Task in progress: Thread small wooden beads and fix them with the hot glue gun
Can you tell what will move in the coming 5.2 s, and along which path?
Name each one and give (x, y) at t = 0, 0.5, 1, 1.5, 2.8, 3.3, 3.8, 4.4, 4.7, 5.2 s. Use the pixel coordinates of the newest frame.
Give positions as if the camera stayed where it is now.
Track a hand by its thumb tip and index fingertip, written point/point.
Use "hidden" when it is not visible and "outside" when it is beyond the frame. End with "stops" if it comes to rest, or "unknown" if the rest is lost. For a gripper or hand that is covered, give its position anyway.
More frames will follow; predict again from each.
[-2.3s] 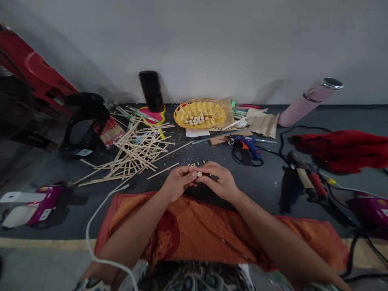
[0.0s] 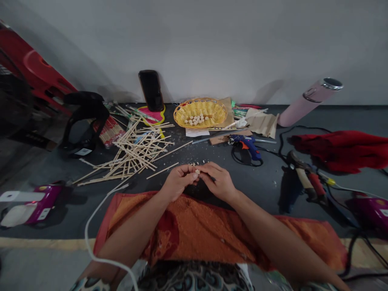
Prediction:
small wooden bead cluster: (197, 172) (197, 172) (197, 171) (204, 164) (205, 111) (204, 115) hidden hidden hidden hidden
left hand: (198, 175)/(198, 174) (198, 175)/(197, 175) (199, 175)/(197, 174) (199, 176)/(197, 172) (191, 167)/(193, 172) (190, 164)/(193, 170) (177, 158)/(181, 160) (182, 161)/(184, 160) (181, 168)/(183, 165) (188, 173)/(194, 169)
right hand: (202, 174)/(194, 168) (201, 174)/(192, 168) (203, 174)/(196, 167) (206, 166)/(204, 161) (206, 112)/(206, 110) (207, 115)/(205, 115) (207, 116)/(202, 113) (215, 176)/(208, 171) (210, 177)/(205, 173) (213, 178)/(203, 175)

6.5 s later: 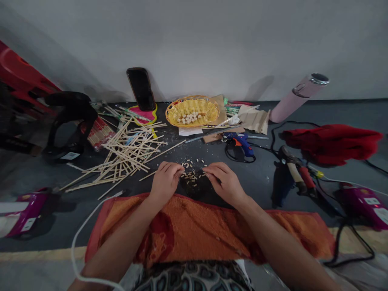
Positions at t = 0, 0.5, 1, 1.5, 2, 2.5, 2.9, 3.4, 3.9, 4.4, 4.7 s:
tiny cut wooden piece: (202, 169) (196, 180) (200, 178) (197, 181) (196, 181) (198, 179) (199, 177) (201, 174) (196, 182) (198, 182) (205, 174)
tiny cut wooden piece: (184, 172) (194, 181) (194, 176) (195, 181) (195, 181) (193, 178) (191, 176) (189, 173) (194, 183) (197, 182) (186, 172)
left hand: (182, 171)/(186, 171) (194, 183)/(196, 184) (189, 178)/(193, 174) (193, 183)/(197, 180) (191, 184)/(195, 182) (195, 185)/(197, 181) (194, 183)/(197, 182) (189, 176)/(188, 178) (196, 187)/(194, 184) (195, 185)/(197, 184) (184, 172)/(185, 171)
right hand: (209, 174)/(202, 171) (201, 184)/(195, 184) (205, 179)/(200, 179) (200, 181)/(198, 184) (199, 184)/(197, 184) (200, 183)/(197, 187) (200, 182)/(197, 184) (206, 176)/(201, 172) (198, 185)/(196, 187) (200, 185)/(199, 189) (209, 177)/(206, 182)

